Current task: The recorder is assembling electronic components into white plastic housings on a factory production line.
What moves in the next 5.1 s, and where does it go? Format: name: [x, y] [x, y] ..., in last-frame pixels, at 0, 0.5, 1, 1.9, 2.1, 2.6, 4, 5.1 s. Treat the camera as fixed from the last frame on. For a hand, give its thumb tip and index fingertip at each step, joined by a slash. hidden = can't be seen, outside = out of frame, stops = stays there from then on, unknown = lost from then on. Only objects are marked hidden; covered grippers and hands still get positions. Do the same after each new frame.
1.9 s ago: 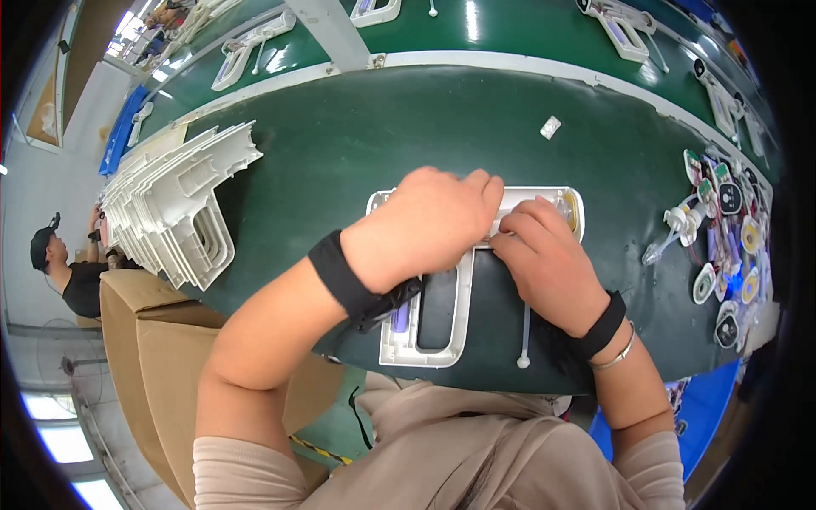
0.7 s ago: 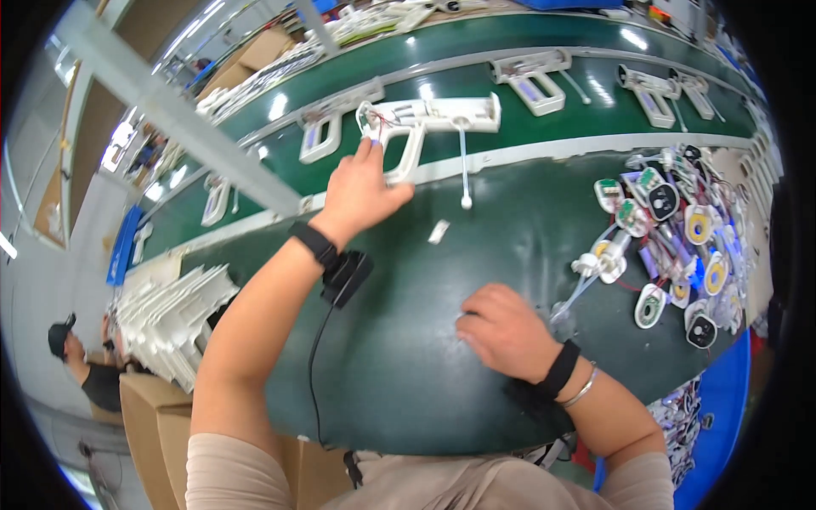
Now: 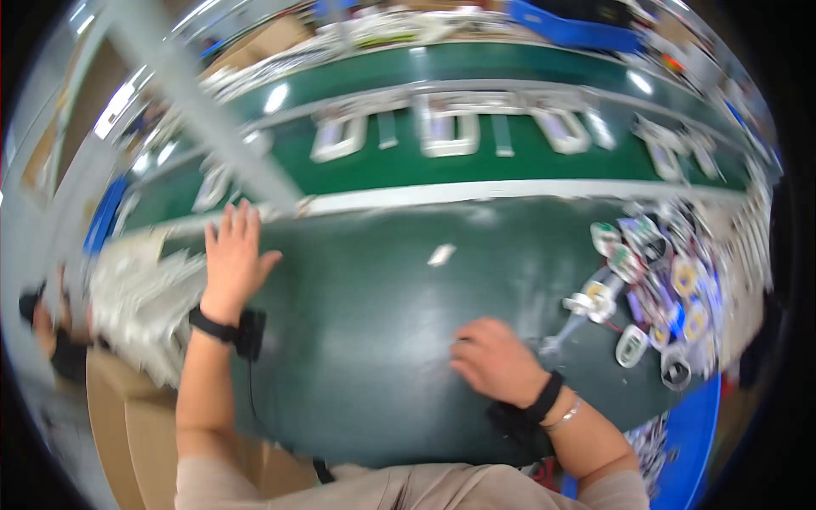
white plastic housing half shell: [172, 300] [208, 293] [366, 328] [362, 319] stops
left hand: [272, 256]/[254, 212] [210, 274]/[211, 248] [372, 328]/[380, 264] [277, 358]/[238, 274] unknown
right hand: [459, 367]/[459, 355] [446, 347]/[452, 342] [448, 357]/[454, 351] [452, 348]/[460, 347] [452, 346]/[460, 345] [461, 346]/[468, 341] [446, 379]/[453, 374] [435, 379]/[453, 372]

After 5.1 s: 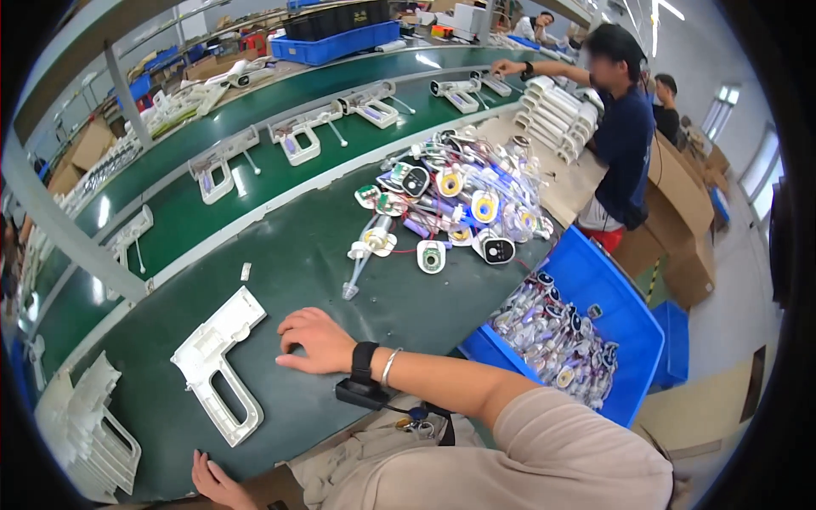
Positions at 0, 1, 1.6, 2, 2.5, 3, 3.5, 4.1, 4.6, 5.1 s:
wired motor, circuit board and battery assembly: [375, 236] [387, 243] [362, 241] [313, 272] [274, 281] [263, 263] [241, 305] [233, 324] [225, 332] [238, 340]
left hand: [213, 461]/[205, 455] [234, 434]/[230, 421] [325, 246]/[316, 215] [273, 198]/[298, 214] [212, 202]/[241, 229] [192, 197]/[228, 216] [175, 269]/[205, 275] [165, 306]/[194, 298] [153, 316]/[180, 301] [154, 330]/[191, 315]
right hand: [284, 364]/[296, 354] [374, 195]/[372, 183] [346, 222]/[341, 195] [324, 328]/[307, 276] [284, 330]/[288, 320] [260, 290]/[275, 286] [223, 322]/[231, 314] [210, 335]/[223, 337] [198, 348]/[208, 346] [217, 360]/[230, 350]

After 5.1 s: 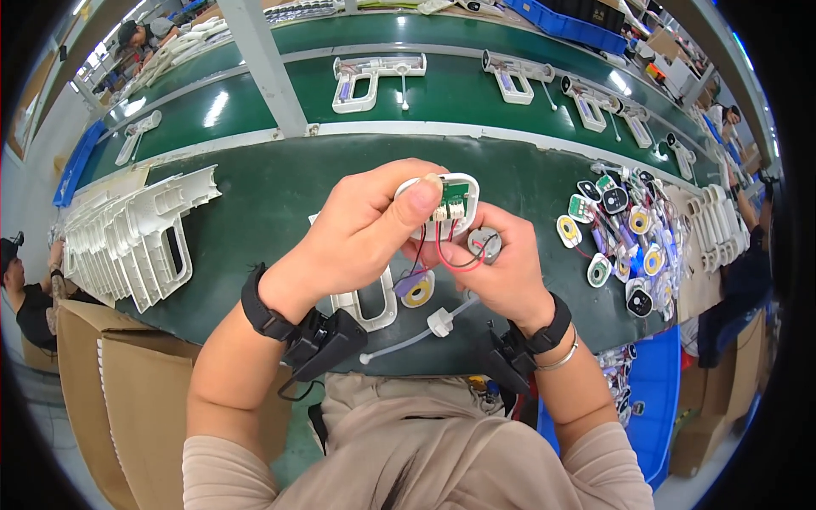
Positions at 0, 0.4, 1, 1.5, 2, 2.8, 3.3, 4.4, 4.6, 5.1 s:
white plastic housing half shell: [357, 268] [357, 268] [357, 268] [357, 268] [351, 238] [358, 237] [361, 239] [389, 235] [389, 235] [359, 247]
wired motor, circuit board and battery assembly: [456, 242] [476, 269] [381, 290] [356, 230] [356, 236] [356, 237] [356, 238] [378, 239] [377, 247] [352, 241]
left hand: [430, 181]/[454, 190] [466, 201]/[451, 184] [292, 250]/[330, 244] [309, 233]/[305, 222] [315, 242]/[308, 210] [312, 250]/[304, 217] [314, 252]/[305, 219] [300, 264]/[299, 249] [345, 274]/[341, 257] [348, 298]/[343, 281]
right hand: [435, 251]/[445, 248] [461, 324]/[467, 317] [418, 311]/[408, 275] [396, 236]/[391, 214] [384, 254]/[393, 235] [385, 256]/[390, 234] [384, 257]/[391, 236] [336, 261]/[331, 241] [350, 260]/[349, 254] [358, 251]/[350, 251]

